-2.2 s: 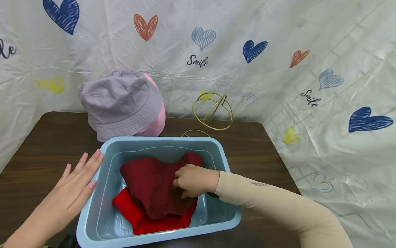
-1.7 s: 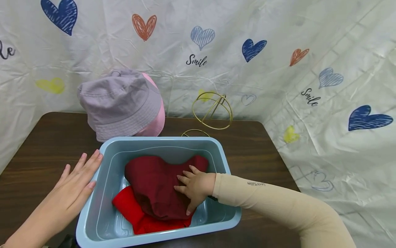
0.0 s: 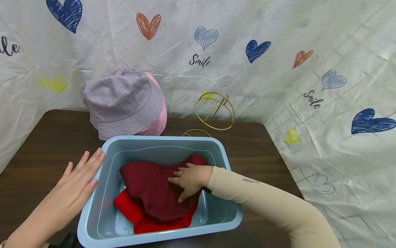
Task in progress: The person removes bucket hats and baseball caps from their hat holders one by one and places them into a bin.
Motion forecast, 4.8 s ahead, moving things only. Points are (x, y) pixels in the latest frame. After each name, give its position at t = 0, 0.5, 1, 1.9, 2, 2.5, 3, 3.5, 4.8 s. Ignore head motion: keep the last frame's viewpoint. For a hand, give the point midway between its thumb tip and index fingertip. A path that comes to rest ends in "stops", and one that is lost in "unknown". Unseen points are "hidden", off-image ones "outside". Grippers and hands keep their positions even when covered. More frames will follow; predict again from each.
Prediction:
right hand: (179, 192) (174, 186) (170, 163) (154, 127) (151, 123) (146, 105) (139, 92) (131, 87) (129, 87)

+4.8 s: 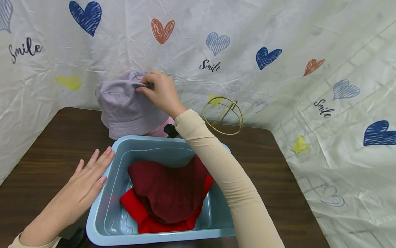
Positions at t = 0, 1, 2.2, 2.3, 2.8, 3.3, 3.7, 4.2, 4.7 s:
lavender bucket hat: (132, 105) (134, 112) (137, 101) (138, 101) (145, 102) (146, 108) (147, 111) (150, 113) (162, 127)
right hand: (142, 89) (135, 96) (161, 89) (163, 89) (173, 94) (180, 110) (177, 124) (187, 131) (187, 151)

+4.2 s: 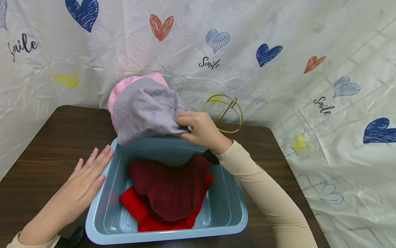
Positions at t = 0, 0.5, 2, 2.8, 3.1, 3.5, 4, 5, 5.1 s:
lavender bucket hat: (149, 112) (161, 126) (170, 169) (170, 183) (168, 183) (168, 187) (168, 189) stops
right hand: (186, 130) (187, 150) (185, 203) (168, 177) (151, 186) (150, 189) (152, 189) (183, 191) unknown

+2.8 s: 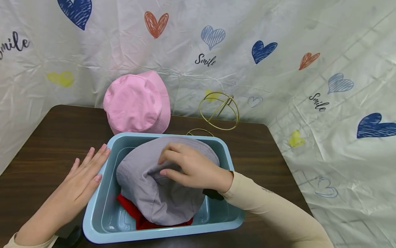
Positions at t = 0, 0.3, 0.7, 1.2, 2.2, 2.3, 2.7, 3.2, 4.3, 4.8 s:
lavender bucket hat: (166, 180) (165, 181) (164, 184) (165, 187) stops
right hand: (164, 175) (148, 184) (147, 187) (149, 188) (180, 189) unknown

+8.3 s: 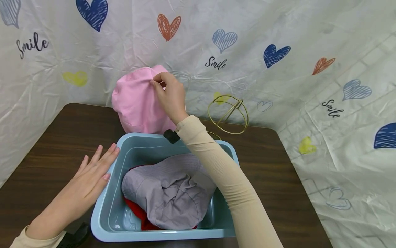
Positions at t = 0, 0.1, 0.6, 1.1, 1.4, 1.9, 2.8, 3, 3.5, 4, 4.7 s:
pink bucket hat: (144, 101) (143, 99) (142, 98) (154, 109) (158, 113) (164, 122) (176, 152) (177, 162) (176, 181) (179, 185) (180, 182)
right hand: (156, 81) (156, 79) (168, 74) (173, 94) (168, 122) (178, 143) (193, 184) (191, 195) (194, 217) (189, 199) (190, 190)

